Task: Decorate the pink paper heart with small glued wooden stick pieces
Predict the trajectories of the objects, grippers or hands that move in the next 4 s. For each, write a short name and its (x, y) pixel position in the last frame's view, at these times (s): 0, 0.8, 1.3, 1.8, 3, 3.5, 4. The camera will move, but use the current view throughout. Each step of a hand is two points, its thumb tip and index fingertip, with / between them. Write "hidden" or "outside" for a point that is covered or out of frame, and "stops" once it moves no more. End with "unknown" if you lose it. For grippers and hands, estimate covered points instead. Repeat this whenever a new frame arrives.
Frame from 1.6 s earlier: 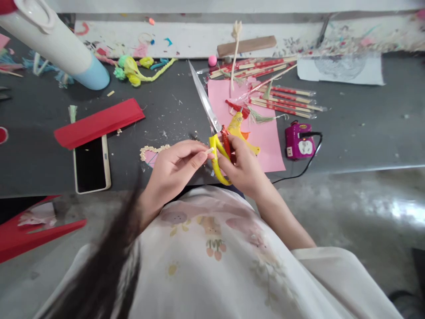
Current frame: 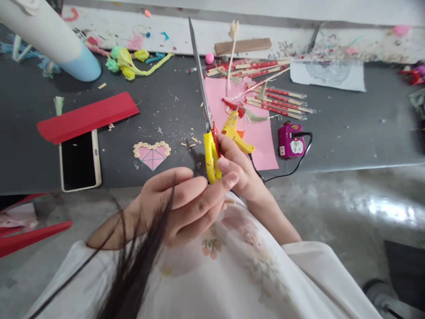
short wooden stick: (229, 201) (229, 194) (236, 195) (210, 184) (193, 152) (191, 150) (192, 149)
left hand: (219, 203)/(220, 198) (216, 194)/(216, 197) (222, 197)/(227, 202) (206, 186)/(210, 185) (195, 152)/(201, 159) stops
right hand: (215, 157)/(205, 142) (216, 157)/(200, 144) (217, 161)/(198, 149) (214, 153)/(206, 151) (211, 148)/(216, 138) (206, 152)/(210, 137) (210, 145)/(211, 139)

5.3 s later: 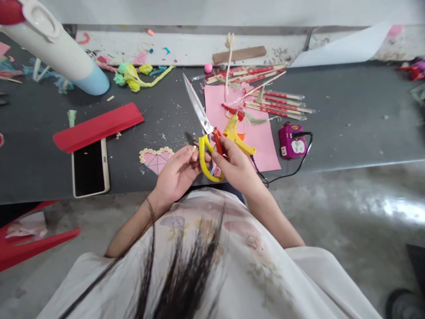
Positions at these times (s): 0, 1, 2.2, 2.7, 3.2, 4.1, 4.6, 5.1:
scissors with yellow and red handles: (208, 128) (207, 128) (204, 126) (204, 127) (204, 129) (217, 147) (208, 130) (203, 124)
short wooden stick: (193, 149) (187, 146) hidden hidden (232, 198) (186, 143) (184, 154) (189, 151)

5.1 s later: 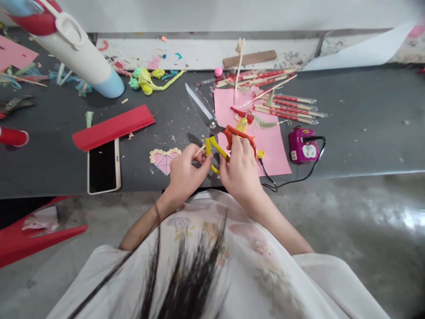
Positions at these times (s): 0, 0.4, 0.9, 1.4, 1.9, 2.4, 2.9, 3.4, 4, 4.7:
short wooden stick: (199, 152) (205, 150) (205, 150) (197, 149) (204, 150) (205, 150) (191, 146) (201, 149) stops
right hand: (226, 159)/(226, 135) (222, 156)/(222, 136) (221, 156)/(222, 136) (223, 157)/(222, 135) (218, 153)/(218, 135) (219, 156)/(219, 136) (224, 156)/(224, 135) stops

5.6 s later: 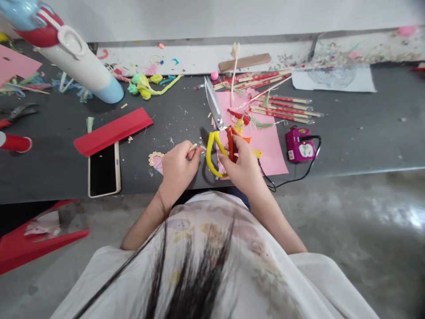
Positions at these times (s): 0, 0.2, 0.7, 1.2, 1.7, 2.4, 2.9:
left hand: (199, 150)/(188, 162) (198, 153)/(188, 162) (210, 157)/(192, 158) (214, 158)/(192, 158) (219, 165)/(195, 168) (221, 164)/(201, 169) (214, 162)/(195, 172)
right hand: (221, 154)/(223, 146) (222, 155)/(225, 148) (217, 156)/(221, 146) (213, 155)/(218, 145) (211, 153)/(220, 144) (215, 153)/(219, 145) (218, 153)/(219, 147)

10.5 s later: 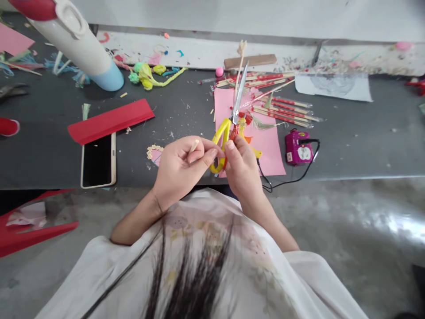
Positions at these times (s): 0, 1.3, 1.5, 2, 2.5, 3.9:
scissors with yellow and red handles: (234, 120) (228, 122) (227, 122) (227, 123) (227, 122) (227, 158)
short wooden stick: (194, 146) (193, 150) (193, 152) (192, 156) (192, 150) (196, 138)
left hand: (215, 153)/(189, 168) (224, 161)/(183, 174) (227, 162)/(187, 177) (228, 166)/(202, 180) (217, 161)/(188, 174) (200, 140)/(206, 145)

